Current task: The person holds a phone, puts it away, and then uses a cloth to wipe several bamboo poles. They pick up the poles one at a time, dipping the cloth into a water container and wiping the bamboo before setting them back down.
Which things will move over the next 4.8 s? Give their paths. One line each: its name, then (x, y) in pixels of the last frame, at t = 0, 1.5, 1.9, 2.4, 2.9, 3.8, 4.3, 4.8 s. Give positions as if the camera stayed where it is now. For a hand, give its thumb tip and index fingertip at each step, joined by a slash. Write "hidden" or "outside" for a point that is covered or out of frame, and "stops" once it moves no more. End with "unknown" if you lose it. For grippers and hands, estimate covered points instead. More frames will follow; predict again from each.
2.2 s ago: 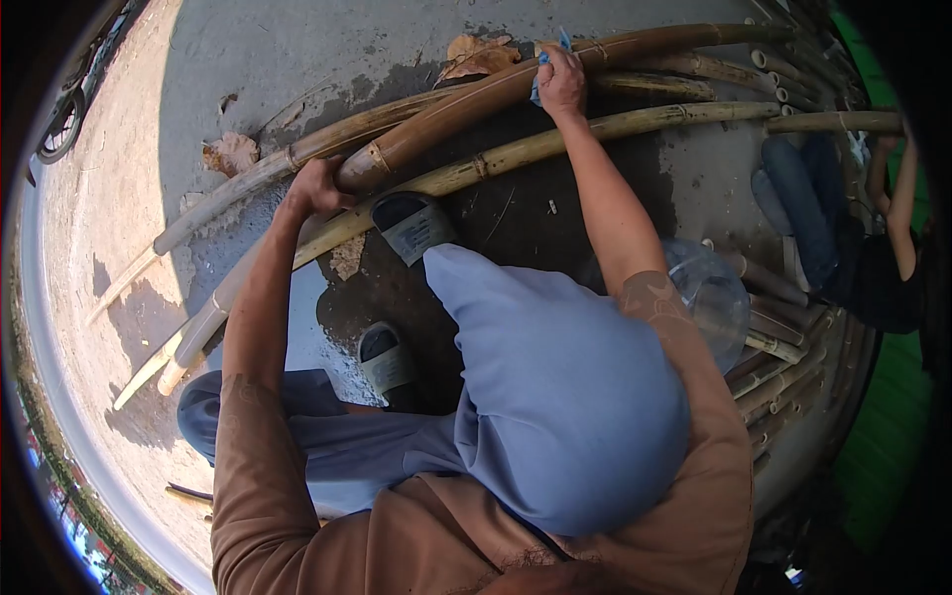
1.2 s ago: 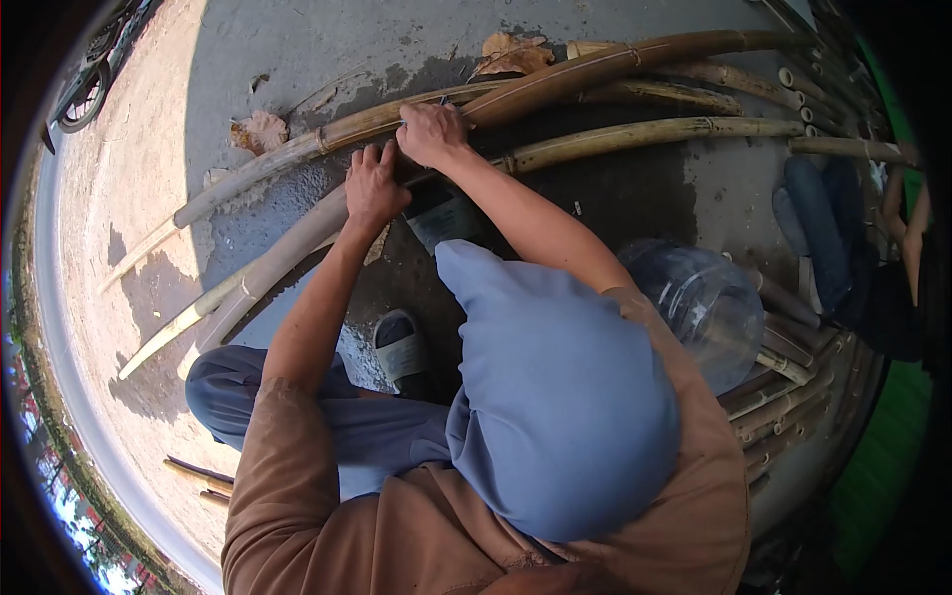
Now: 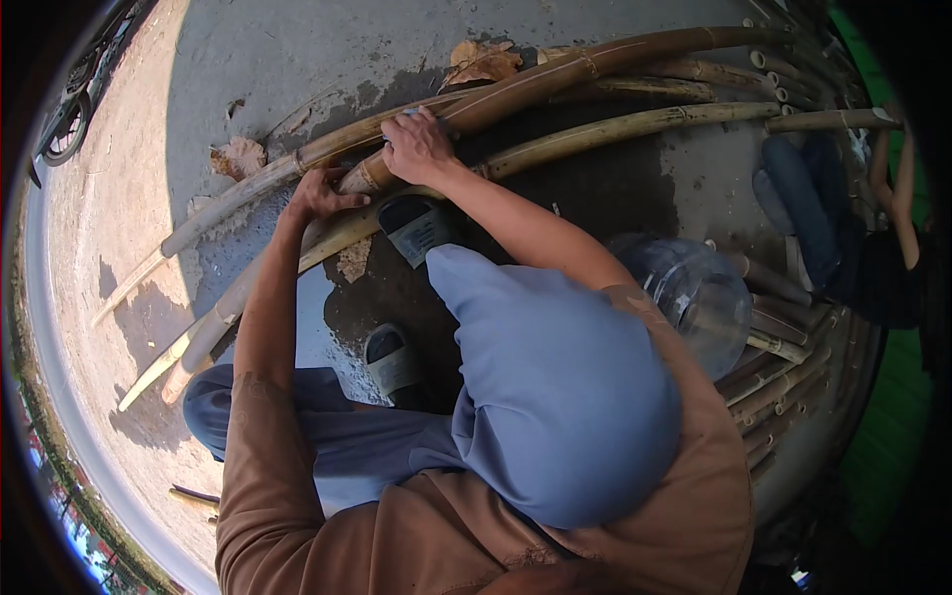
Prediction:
thick brown bamboo pole: (461, 115) (466, 102) (416, 130) (421, 126) (441, 118) (494, 87) (422, 109) (448, 98)
blue cloth: (409, 115) (406, 141) (501, 52) (547, 66) (364, 144) hidden hidden hidden
left hand: (364, 202)/(348, 176) (360, 200)/(327, 178) (341, 208)/(327, 177) (336, 215)/(331, 183) (339, 216)/(327, 183) (414, 157)/(403, 115) (268, 257)/(249, 221) (300, 212)/(286, 185)
right hand: (397, 134)/(403, 125) (403, 113)/(410, 107) (478, 67)/(485, 57) (533, 41)/(535, 38) (365, 136)/(373, 131) (683, 353)/(686, 331) (652, 325)/(647, 302) (664, 326)/(657, 299)

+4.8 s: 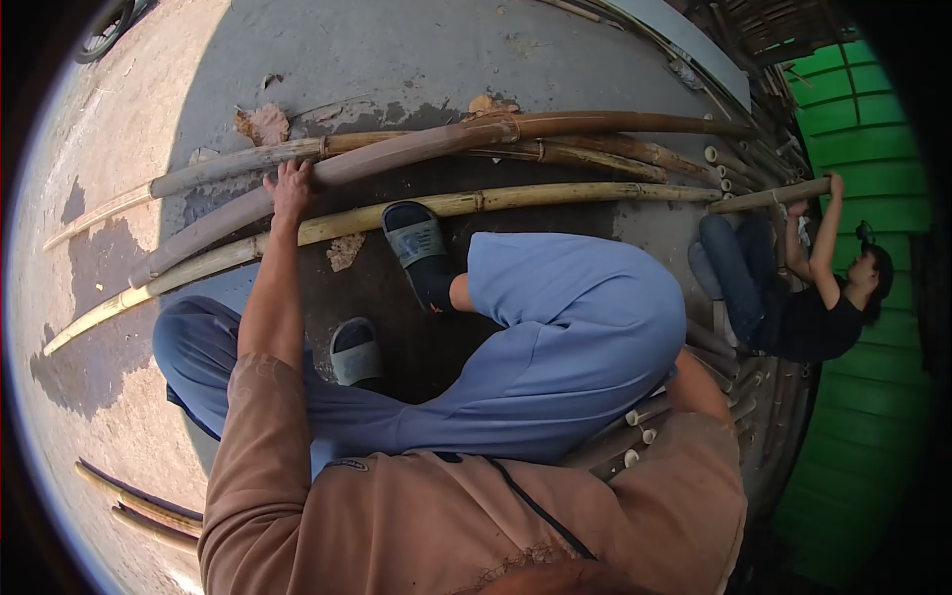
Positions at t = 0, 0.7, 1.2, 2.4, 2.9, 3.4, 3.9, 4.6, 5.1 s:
thick brown bamboo pole: (469, 134) (471, 135) (450, 138) (501, 129) (505, 128) (480, 134) (455, 139) (430, 143) (470, 134)
blue cloth: hidden (706, 184) (509, 108) (437, 128) (425, 120) (523, 109) (477, 115) (445, 119) (355, 151)
left hand: (311, 191)/(308, 162) (353, 180)/(353, 147) (308, 194)/(307, 169) (357, 175)/(359, 150) (351, 181)/(351, 149) (353, 183)/(350, 151) (350, 178)/(344, 154) (348, 177)/(344, 153) (350, 181)/(350, 168)
right hand: (616, 337)/(609, 317) (700, 177)/(701, 165) (505, 106)/(521, 97) (442, 126)/(444, 121) (431, 121)/(431, 119) (516, 107)/(520, 103) (477, 117)/(481, 112) (449, 121)/(452, 115) (370, 150)/(372, 142)

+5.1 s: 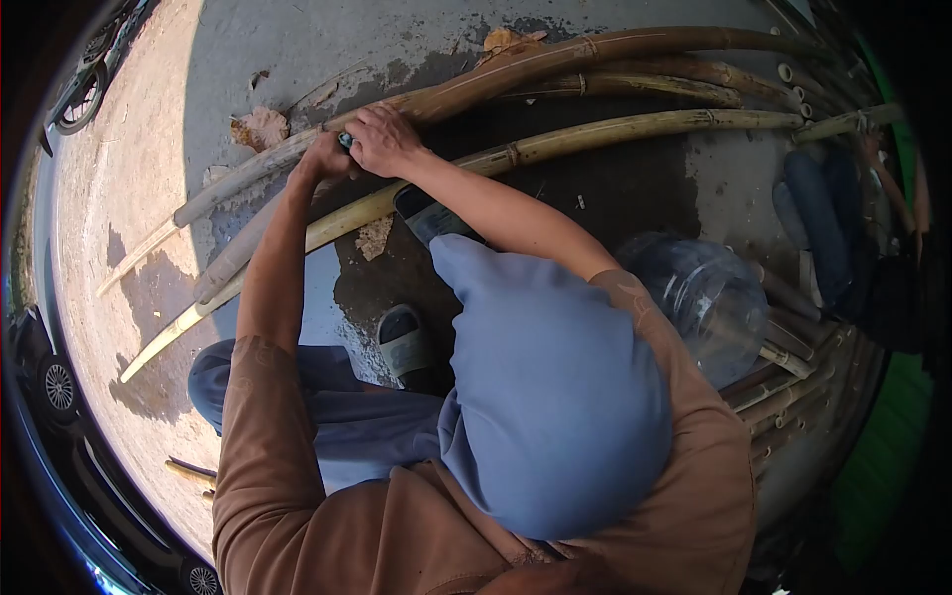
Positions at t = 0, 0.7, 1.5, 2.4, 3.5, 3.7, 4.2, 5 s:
thick brown bamboo pole: (483, 82) (484, 87) (478, 82) (449, 94) (554, 85) (567, 111) (571, 111) (495, 137)
blue cloth: (347, 140) (359, 137) (356, 137) (463, 59) (421, 97) (430, 115) (490, 101) (577, 89)
left hand: (355, 169)/(354, 152) (367, 169)/(353, 135) (360, 163)/(346, 141) (356, 173)/(349, 143) (357, 175)/(351, 142) (360, 189)/(359, 154) (352, 207)/(347, 164) (348, 194)/(331, 193)
right hand: (363, 134)/(364, 123) (374, 131)/(378, 122) (372, 127)/(373, 117) (465, 61)/(470, 52) (419, 102)/(428, 95) (427, 117)/(433, 110) (493, 106)/(497, 98) (567, 88)/(575, 88)

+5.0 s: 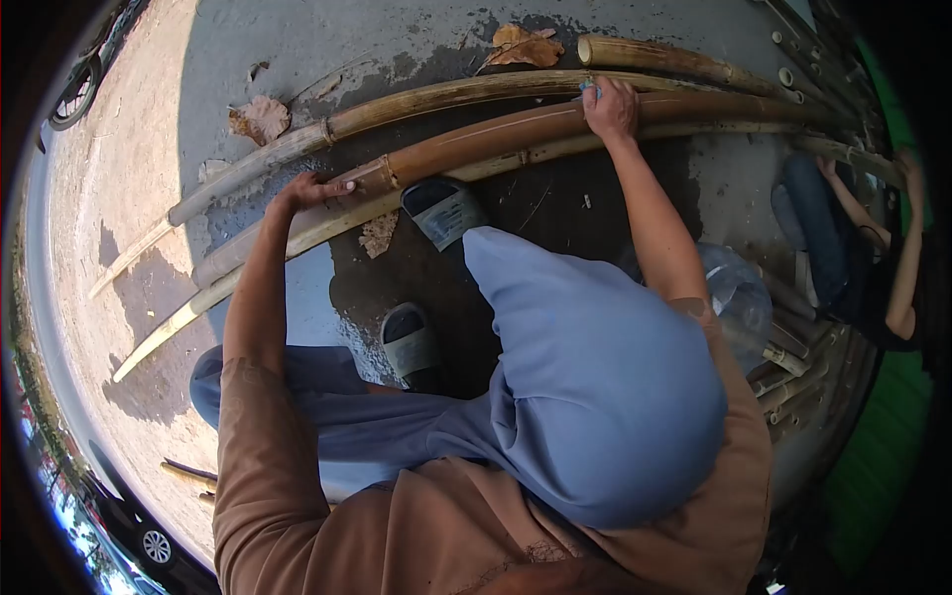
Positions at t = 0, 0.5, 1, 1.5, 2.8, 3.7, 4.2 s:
thick brown bamboo pole: (506, 134) (535, 126) (558, 117) (559, 119) (571, 123) (627, 84) (616, 84)
blue cloth: (589, 89) (424, 148) (483, 116) (642, 90) (614, 129) (713, 325) hidden
left hand: (353, 190)/(334, 188) (358, 183)/(335, 174) (365, 154)/(346, 175) (360, 153)/(351, 165) (344, 232)/(336, 194) (393, 194)/(393, 158) (311, 238)/(311, 206)
right hand: (579, 87)/(586, 88) (441, 138)/(447, 135) (490, 118)/(494, 115) (638, 95)/(648, 91) (616, 101)/(622, 110) (697, 341)/(705, 319) (632, 282)/(626, 271)

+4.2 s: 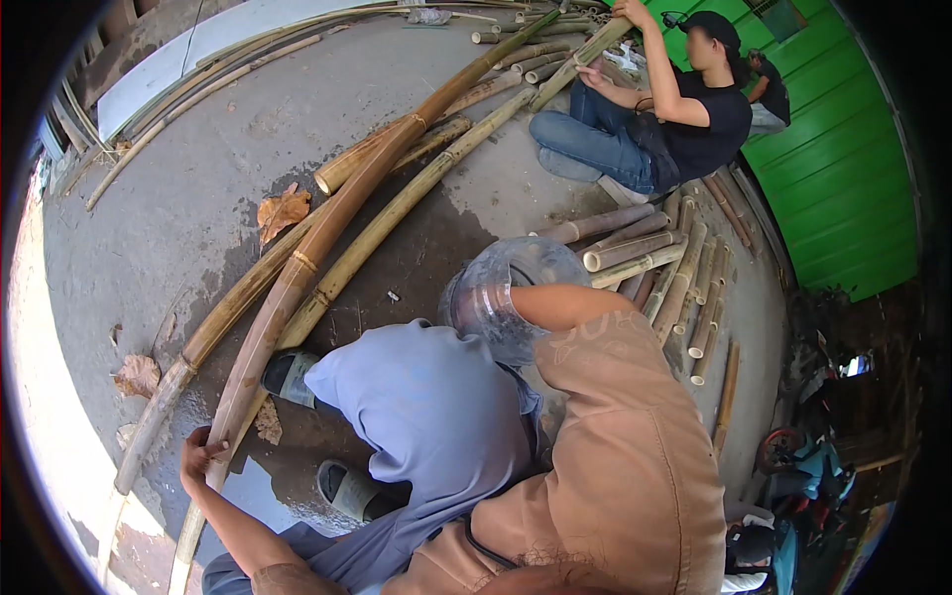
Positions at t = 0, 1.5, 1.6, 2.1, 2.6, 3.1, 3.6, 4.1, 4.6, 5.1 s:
thick brown bamboo pole: (354, 193) (320, 224) (302, 242) (287, 257) (303, 236) (279, 275) (298, 235) (303, 228) (293, 226) (307, 213)
blue cloth: hidden (535, 188) (464, 157) (289, 226) (318, 193) (278, 251) (237, 330) (257, 262) (312, 183) (260, 273)
left hand: (224, 452)/(211, 429) (235, 389)/(213, 386) (231, 388)/(205, 386) (199, 394)/(209, 400) (200, 392)/(209, 395) (219, 372)/(220, 372) (212, 370)/(221, 370) (209, 369)/(218, 368) (198, 368)/(204, 367) (207, 372)/(213, 379)
right hand: (469, 324)/(459, 321) (523, 200)/(519, 165) (452, 169)/(450, 130) (284, 235)/(287, 218) (313, 197)/(316, 183) (280, 246)/(277, 231) (241, 321)/(234, 303) (258, 262)/(256, 249) (311, 178)/(307, 170) (268, 263)/(260, 252)

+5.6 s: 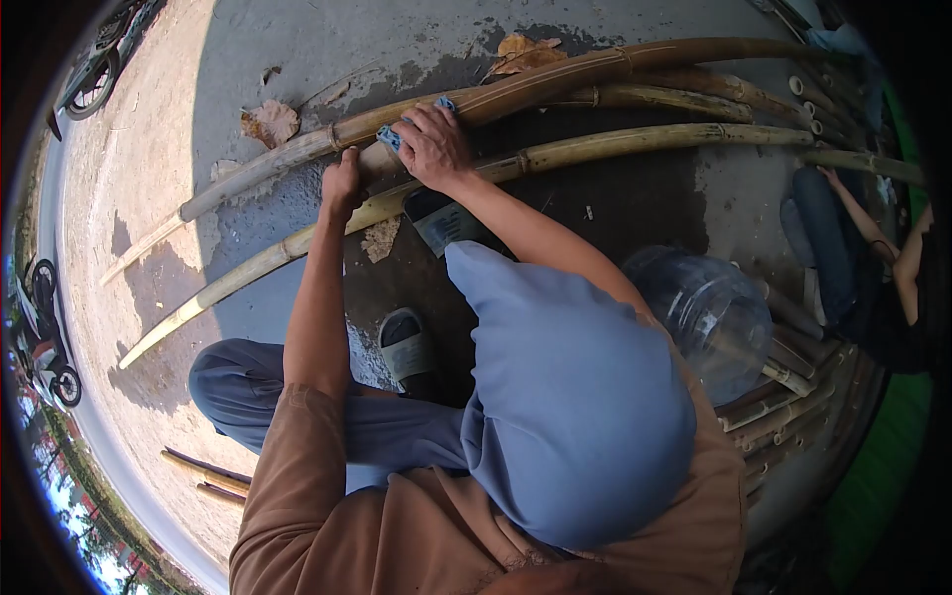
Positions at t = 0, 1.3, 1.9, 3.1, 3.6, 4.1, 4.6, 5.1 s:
thick brown bamboo pole: (543, 83) (550, 81) (566, 73) (545, 81) (578, 68) (550, 83) (511, 98) (509, 94)
blue cloth: (393, 137) (410, 129) (495, 80) (576, 55) (493, 84) (389, 154) (357, 184) (383, 145)
left hand: (355, 147)/(364, 175) (354, 153)/(367, 162) (353, 155)/(358, 157) (363, 151)/(376, 162) (363, 153)/(381, 166) (342, 176)/(359, 162) (332, 167)/(376, 152) (351, 164)/(370, 170)
right hand: (413, 135)/(408, 119) (428, 127)/(424, 112) (496, 83)/(499, 74) (575, 55)/(578, 43) (505, 76)/(508, 62) (403, 159)/(398, 140) (362, 178)/(359, 169) (382, 136)/(384, 126)

